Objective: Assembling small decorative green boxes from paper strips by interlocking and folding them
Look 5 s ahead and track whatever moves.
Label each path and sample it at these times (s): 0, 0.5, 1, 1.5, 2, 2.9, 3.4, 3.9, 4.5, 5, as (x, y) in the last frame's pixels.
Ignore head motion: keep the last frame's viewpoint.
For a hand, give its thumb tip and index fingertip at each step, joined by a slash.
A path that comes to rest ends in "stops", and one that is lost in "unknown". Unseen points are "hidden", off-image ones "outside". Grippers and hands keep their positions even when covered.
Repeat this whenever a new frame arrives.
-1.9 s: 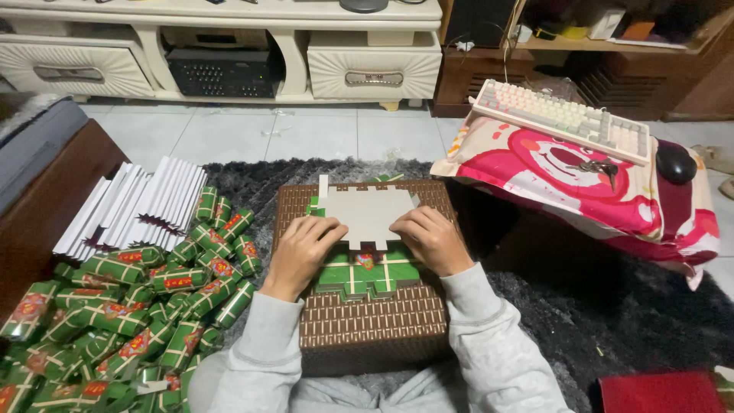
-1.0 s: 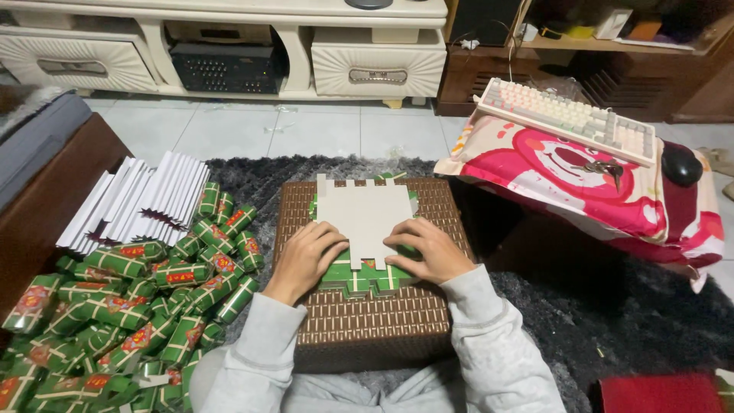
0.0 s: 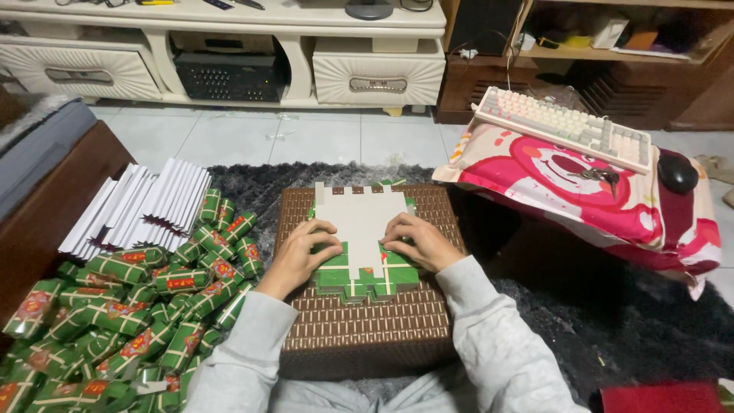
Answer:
green printed paper box blank with white inside: (362, 228) (363, 227) (363, 227) (366, 210) (365, 205) (378, 210) stops
left hand: (340, 251)/(339, 249) (348, 252)/(348, 228) (351, 252)/(347, 217) (352, 215)/(336, 189) (349, 213)/(331, 188) (365, 234)/(365, 231) (364, 233)/(364, 228) (361, 229)/(361, 226) (368, 232)/(367, 234) (375, 234)/(374, 230)
right hand: (383, 248)/(386, 244) (382, 248)/(380, 234) (376, 251)/(375, 234) (398, 223)/(400, 212) (384, 241)/(384, 214) (397, 224)/(389, 219) (387, 229)/(384, 228) (384, 253)/(377, 247) (382, 239)/(373, 229) (383, 231)/(378, 229)

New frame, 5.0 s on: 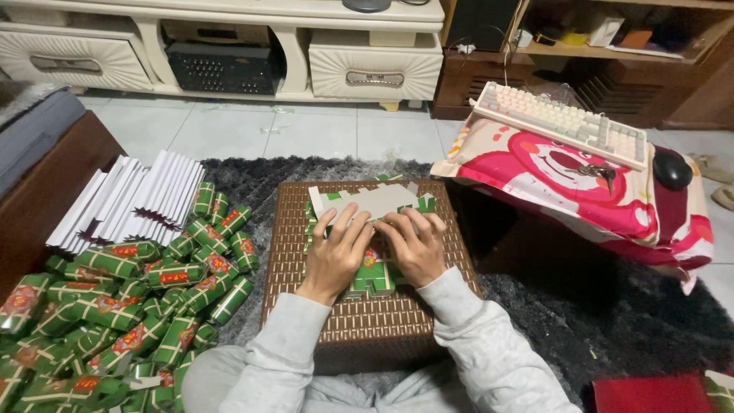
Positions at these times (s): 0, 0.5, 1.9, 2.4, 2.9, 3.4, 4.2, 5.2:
green printed paper box blank with white inside: (372, 208) (352, 177) (365, 188) (373, 195) (375, 192) (351, 181) (369, 191) (369, 187)
left hand: (374, 229)/(372, 226) (307, 200)/(306, 195) (352, 213)/(349, 207) (344, 212)/(339, 214) (352, 218)/(344, 227) (336, 205)/(331, 210) (361, 224)/(359, 217) (354, 219)/(356, 228)
right hand: (382, 226)/(377, 225) (422, 208)/(431, 187) (397, 213)/(395, 206) (414, 217)/(410, 202) (401, 217)/(401, 213) (404, 210)/(408, 203) (402, 209)/(420, 185) (400, 213)/(403, 206)

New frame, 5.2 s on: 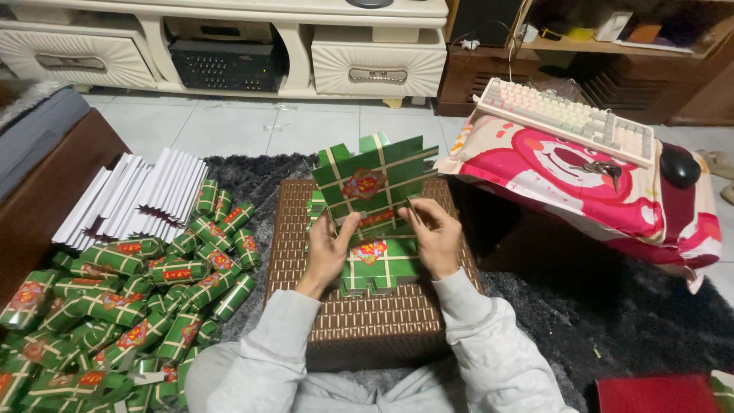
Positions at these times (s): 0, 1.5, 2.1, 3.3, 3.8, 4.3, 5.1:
green printed paper box blank with white inside: (372, 185) (367, 189) (359, 191) (365, 214) (370, 216) stops
left hand: (356, 217)/(359, 225) (372, 192)/(366, 190) (370, 197)/(374, 188) (346, 187)/(319, 161) (360, 197)/(347, 184) (359, 197)/(355, 180) (357, 200)/(363, 178)
right hand: (402, 211)/(406, 203) (403, 192)/(406, 175) (402, 195)/(399, 181) (411, 197)/(412, 191) (394, 200)/(389, 184) (389, 200)/(390, 197) (381, 206)/(379, 202)

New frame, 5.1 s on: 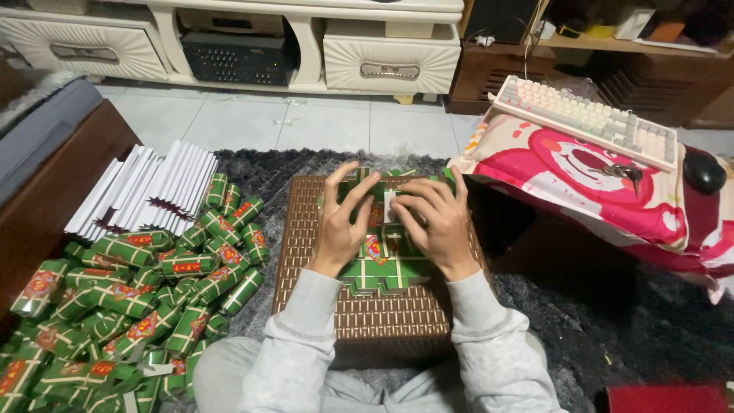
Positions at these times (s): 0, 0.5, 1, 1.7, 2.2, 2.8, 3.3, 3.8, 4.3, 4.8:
green printed paper box blank with white inside: (387, 210) (385, 209) (383, 210) (386, 210) (389, 214) (392, 216) (384, 180) (393, 186) (386, 198) (388, 207)
left hand: (370, 198)/(378, 175) (357, 197)/(360, 179) (370, 197)/(360, 174) (367, 202)/(369, 187) (363, 204)/(366, 200) (374, 208)/(376, 205) (322, 182)/(326, 177) (333, 181)/(301, 162) (350, 195)/(336, 178) (378, 215)/(354, 171)
right hand: (395, 205)/(393, 200) (388, 196)/(389, 192) (383, 196)/(379, 183) (385, 197)/(384, 193) (386, 211)/(373, 202) (382, 208)/(377, 205) (446, 182)/(466, 158) (447, 178)/(453, 169) (430, 189)/(430, 176) (428, 194)/(431, 170)

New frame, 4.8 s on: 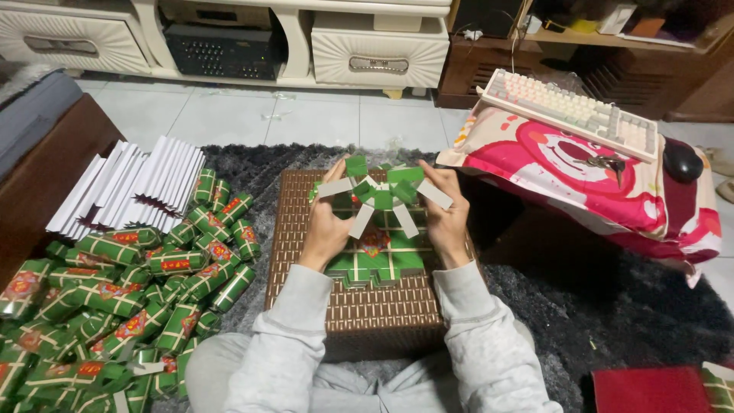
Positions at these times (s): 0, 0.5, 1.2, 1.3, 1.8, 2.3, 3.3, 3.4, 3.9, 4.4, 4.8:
left hand: (371, 208)/(347, 164) (352, 196)/(360, 173) (349, 198)/(355, 175) (346, 205)/(351, 183) (359, 204)/(352, 181) (367, 210)/(351, 179) (380, 213)/(359, 174) (379, 214)/(360, 180) (376, 208)/(354, 178) (375, 208)/(384, 186) (376, 211)/(386, 187)
right hand: (421, 186)/(424, 162) (434, 189)/(425, 173) (426, 196)/(420, 199) (425, 197)/(418, 191) (393, 212)/(400, 177) (391, 204)/(405, 177) (380, 215)/(391, 174) (380, 215)/(389, 176) (377, 210)/(391, 178) stops

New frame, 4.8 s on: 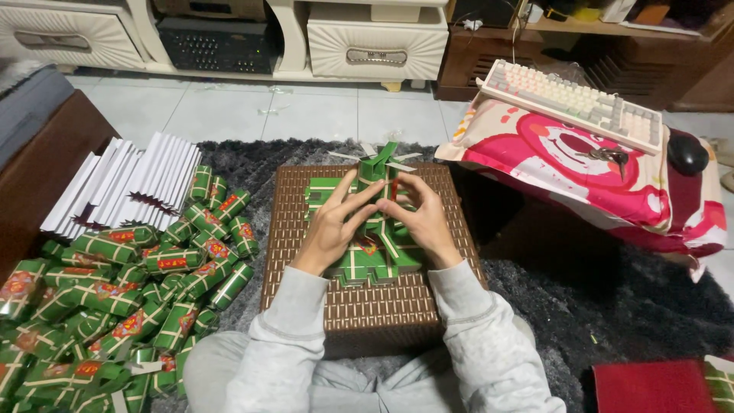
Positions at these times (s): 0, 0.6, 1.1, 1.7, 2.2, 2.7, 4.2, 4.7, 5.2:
green printed paper box blank with white inside: (375, 195) (378, 193) (383, 191) (376, 191) (377, 194) (351, 204) (363, 204) stops
left hand: (373, 208)/(383, 182) (376, 216)/(381, 178) (376, 216)/(381, 181) (382, 214)/(384, 185) (372, 204)/(358, 183) (389, 215)/(364, 184) (382, 218)/(358, 182) (382, 222)/(361, 176) (385, 221)/(365, 175)
right hand: (380, 205)/(394, 172) (379, 204)/(396, 174) (380, 204)/(401, 181) (389, 198)/(387, 185) (391, 196)/(394, 180) (379, 211)/(376, 201) (378, 219)/(379, 192) (377, 221)/(379, 195) (378, 224)/(381, 188)

